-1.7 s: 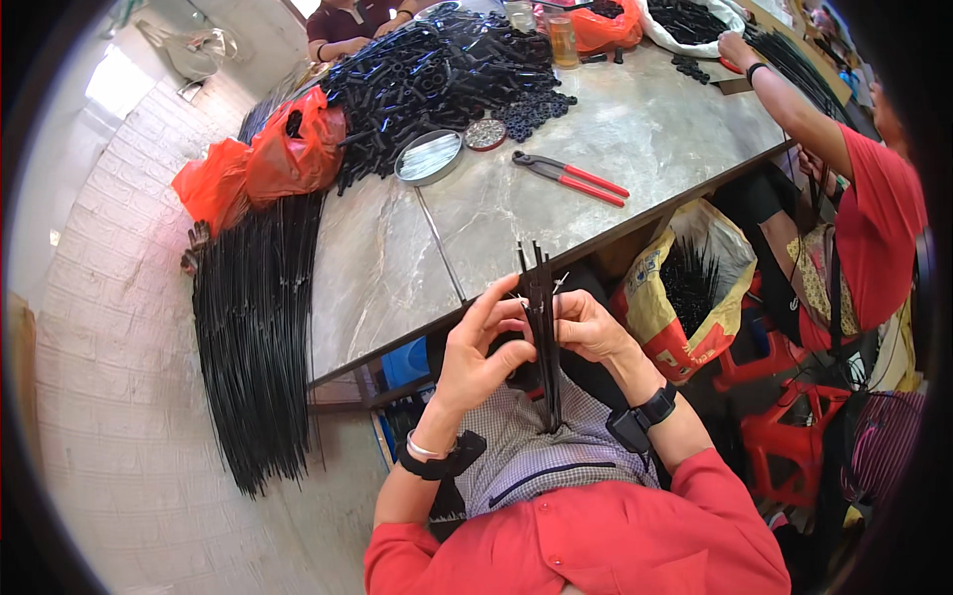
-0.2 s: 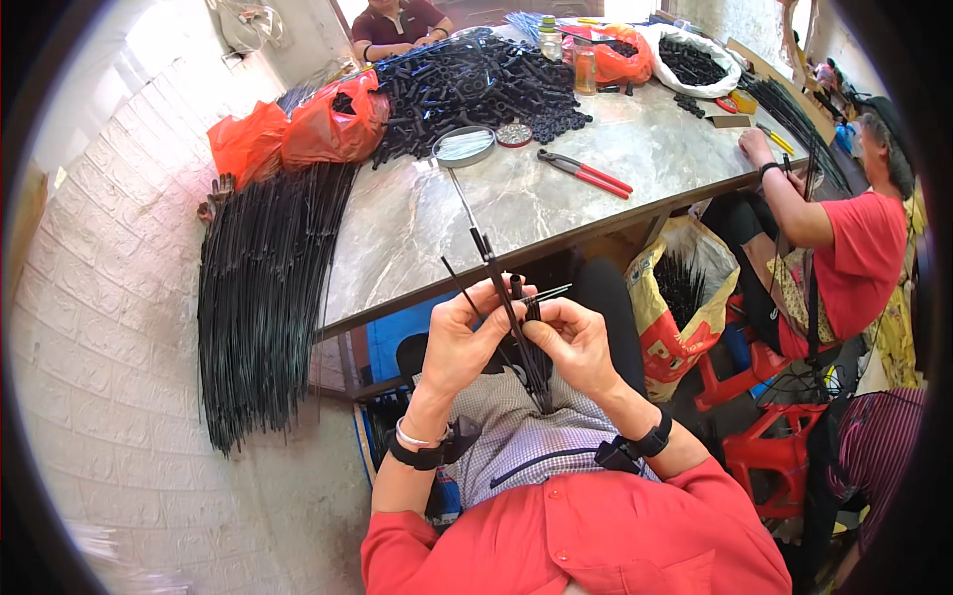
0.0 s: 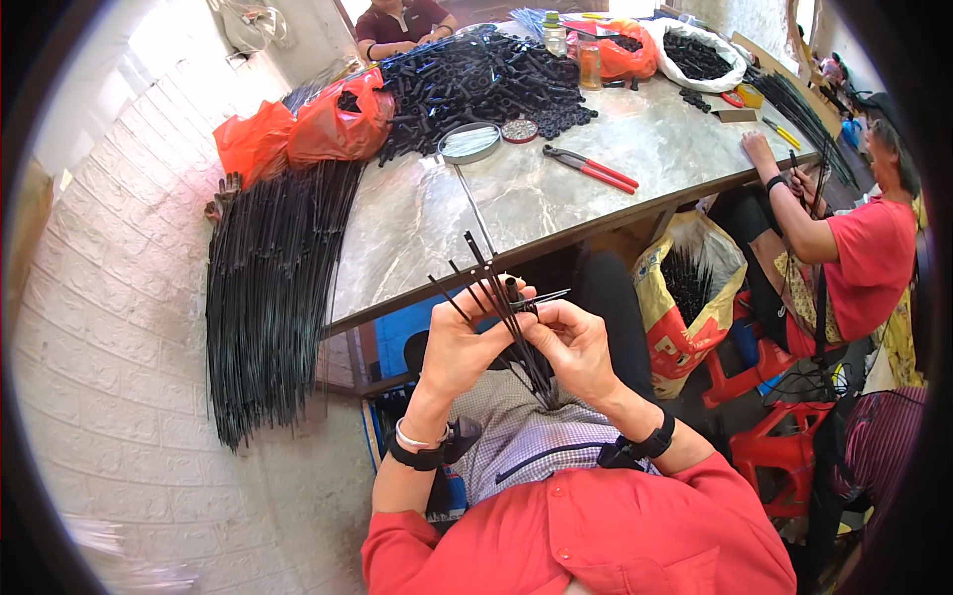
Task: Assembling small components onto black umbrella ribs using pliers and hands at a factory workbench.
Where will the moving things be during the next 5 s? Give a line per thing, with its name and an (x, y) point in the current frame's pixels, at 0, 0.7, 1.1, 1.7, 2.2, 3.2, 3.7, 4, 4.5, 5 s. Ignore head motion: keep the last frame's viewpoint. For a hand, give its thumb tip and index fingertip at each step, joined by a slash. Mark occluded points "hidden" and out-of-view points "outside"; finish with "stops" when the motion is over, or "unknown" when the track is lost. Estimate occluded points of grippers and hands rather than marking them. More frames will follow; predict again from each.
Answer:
bundle of black umbrella ribs: (511, 323) (512, 297) (512, 296) (518, 284) (510, 288) (502, 294) (504, 292) (502, 300) (501, 299) (497, 306)
left hand: (528, 317)/(522, 285) (530, 294)/(526, 267) (527, 289)/(522, 258) (529, 274)/(517, 237) (521, 281)/(511, 245) (507, 287)/(499, 254) (510, 284)/(501, 249) (504, 295)/(500, 263) (507, 291)/(499, 258) (504, 309)/(505, 275)
right hand: (527, 325)/(525, 319) (529, 300)/(529, 301) (532, 297)/(530, 294) (538, 285)/(539, 284) (531, 290)/(531, 285) (528, 289)/(527, 287) (529, 291)/(531, 289) (530, 293)/(530, 292) (528, 296)/(523, 288) (523, 301)/(523, 300)

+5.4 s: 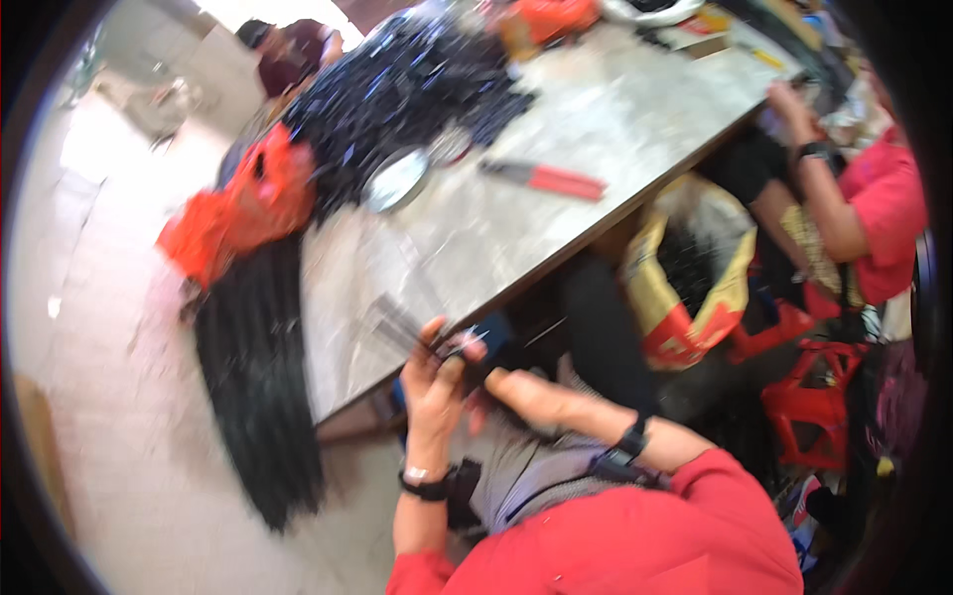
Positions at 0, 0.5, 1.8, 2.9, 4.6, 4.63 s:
bundle of black umbrella ribs: (450, 357) (458, 352) (322, 445) (391, 362) (415, 365) (414, 369)
left hand: (455, 361)/(436, 316) (455, 350)/(449, 304) (245, 464)/(258, 387) (357, 395)/(399, 290) (384, 384)/(419, 299) (386, 388)/(418, 302)
right hand: (481, 375)/(478, 399) (490, 370)/(486, 402) (574, 347)/(574, 342) (436, 373)/(406, 330) (446, 374)/(448, 352) (445, 377)/(448, 356)

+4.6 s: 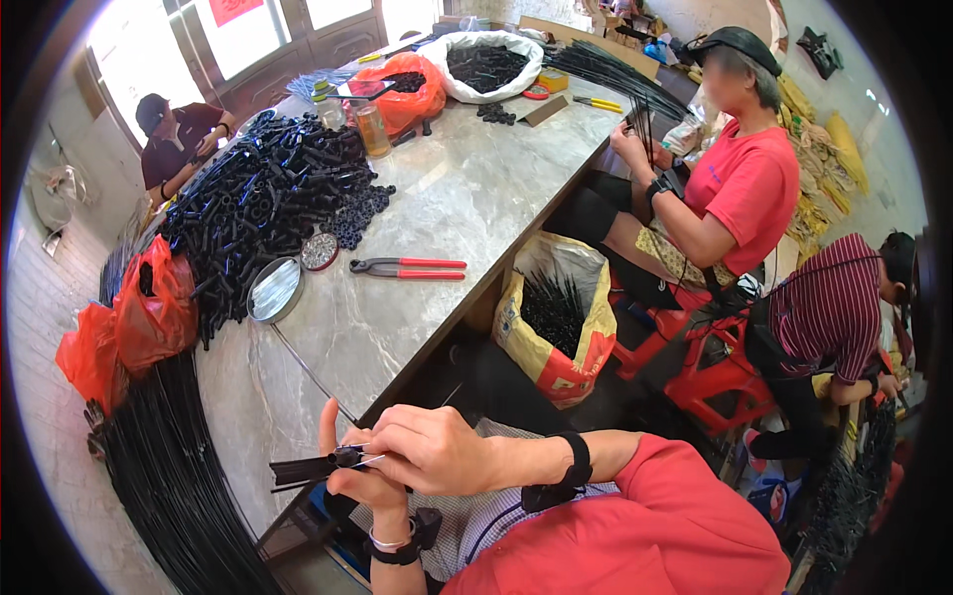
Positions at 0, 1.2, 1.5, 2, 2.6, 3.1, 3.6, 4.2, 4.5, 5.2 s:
bundle of black umbrella ribs: (345, 463) (347, 453) (354, 451) (347, 451) (357, 459) (364, 453) (366, 456) (361, 459) (365, 460) (359, 438)
red-handled pliers: (407, 268) (428, 415) (429, 407) (421, 409) (443, 458) (443, 459) (454, 450) (450, 458) (440, 454) (444, 444)
left hand: (327, 485)/(329, 401) (323, 457)/(356, 407) (334, 453)/(363, 405) (327, 454)/(353, 408) (339, 467)/(369, 413) (342, 472)/(387, 414) (346, 482)/(386, 417) (345, 484)/(384, 422) (343, 488)/(394, 427) (331, 451)/(396, 415)
right hand: (377, 463)/(374, 443) (462, 422)/(433, 402) (471, 411)/(435, 385) (469, 405)/(422, 382) (483, 490)/(472, 459) (491, 481)/(461, 465) (497, 465)/(469, 427) (499, 476)/(475, 442) (493, 469)/(469, 453) (494, 467)/(466, 458)

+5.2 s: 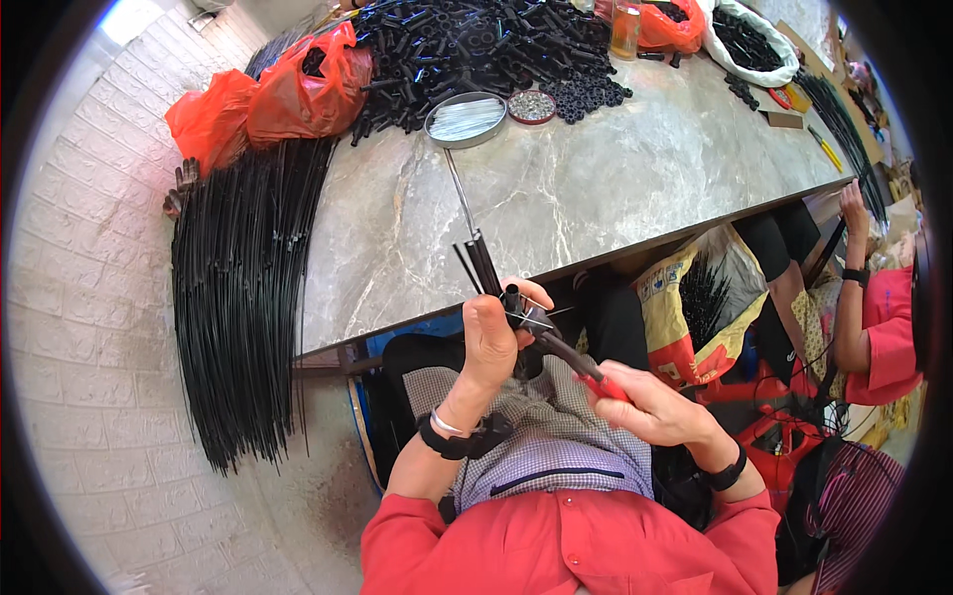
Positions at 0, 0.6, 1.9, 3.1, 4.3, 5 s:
bundle of black umbrella ribs: (503, 309) (520, 316) (514, 296) (519, 469) (535, 305) (507, 321)
red-handled pliers: (581, 364) (595, 358) (586, 347) (623, 180) stops
left hand: (474, 309)/(545, 306) (517, 314)/(556, 304) (492, 271)/(528, 282) (303, 579)/(349, 563) (566, 305)/(496, 219) (509, 318)/(478, 259)
right hand: (602, 414)/(579, 388) (614, 394)/(618, 370) (597, 396)/(596, 379) (497, 429)/(473, 374) (537, 401)/(539, 389) (518, 346)/(516, 329)

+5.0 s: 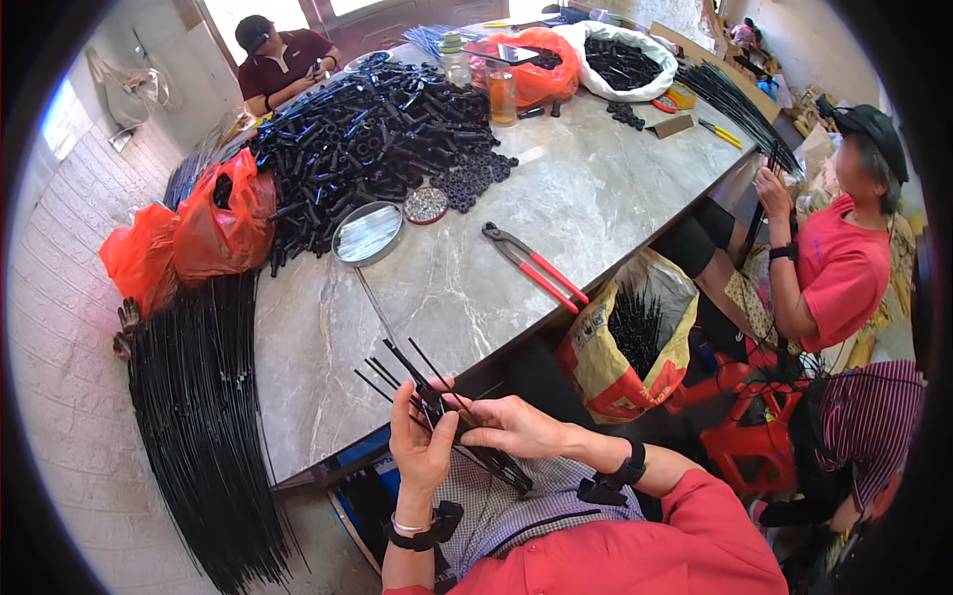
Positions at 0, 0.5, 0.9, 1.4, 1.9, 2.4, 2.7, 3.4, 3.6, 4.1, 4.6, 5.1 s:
bundle of black umbrella ribs: (450, 421) (434, 432) (428, 424) (422, 406) (418, 406) (414, 406) (419, 416) (430, 437) (435, 447) (449, 441) stops
black plastic runner tube: hidden hidden hidden hidden hidden hidden (372, 181) (468, 281) (467, 290) (450, 316) (450, 316) (458, 303)
left hand: (450, 419)/(407, 376) (434, 424)/(413, 389) (433, 421)/(416, 389) (428, 408)/(402, 371) unknown
right hand: (466, 439)/(462, 423) (481, 384)/(472, 368) (464, 213)/(461, 216) (433, 199)/(427, 195) (401, 193)/(400, 191) (378, 200)/(384, 189) (377, 195)/(381, 183) (459, 288)/(461, 274) (472, 299)/(469, 271) (438, 423)/(406, 399) (449, 415)/(404, 401) (466, 354)/(435, 310)

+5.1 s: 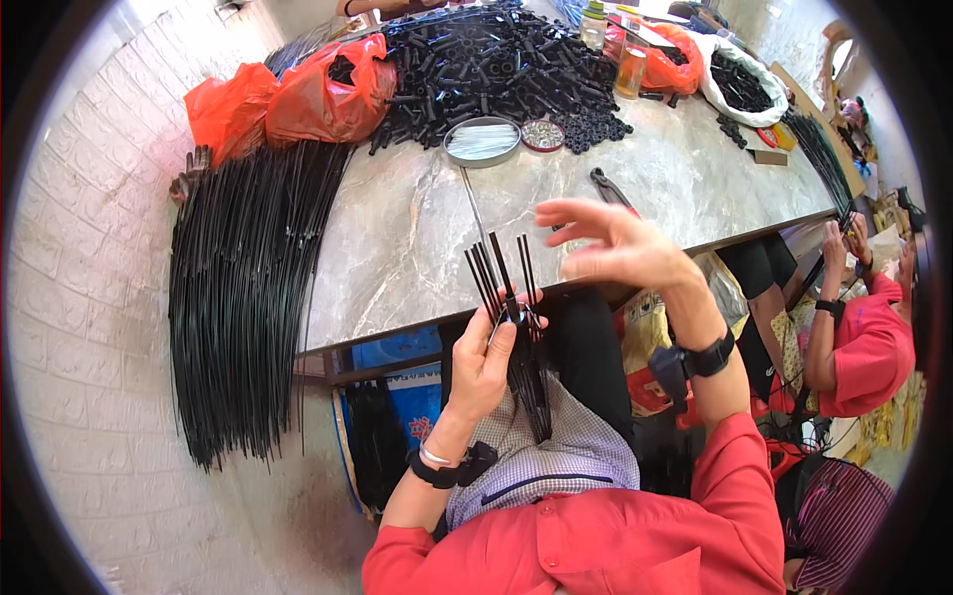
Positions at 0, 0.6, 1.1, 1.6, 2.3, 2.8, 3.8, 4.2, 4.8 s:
bundle of black umbrella ribs: (518, 335) (513, 330) (524, 335) (551, 341) (538, 328) (539, 328) (531, 327) (528, 331) (547, 312)
black plastic runner tube: (565, 216) (566, 214) (602, 246) (602, 291) (539, 275) (540, 272) (527, 271) (519, 268) (573, 262)
left hand: (512, 322)/(513, 287) (509, 323)/(519, 293) (523, 324)/(527, 295) (553, 325)/(554, 297) (541, 309)/(526, 280) (537, 306)/(528, 284) (525, 303)/(519, 288) (511, 306)/(503, 284) (549, 287)/(527, 267)
right hand: (564, 260)/(543, 215) (569, 215)/(570, 202) (620, 237)/(607, 228) (623, 286)/(609, 271) (553, 263)/(538, 257) (548, 263)/(532, 254) (576, 260)/(560, 218) (532, 328)/(529, 284) (558, 326)/(554, 309)

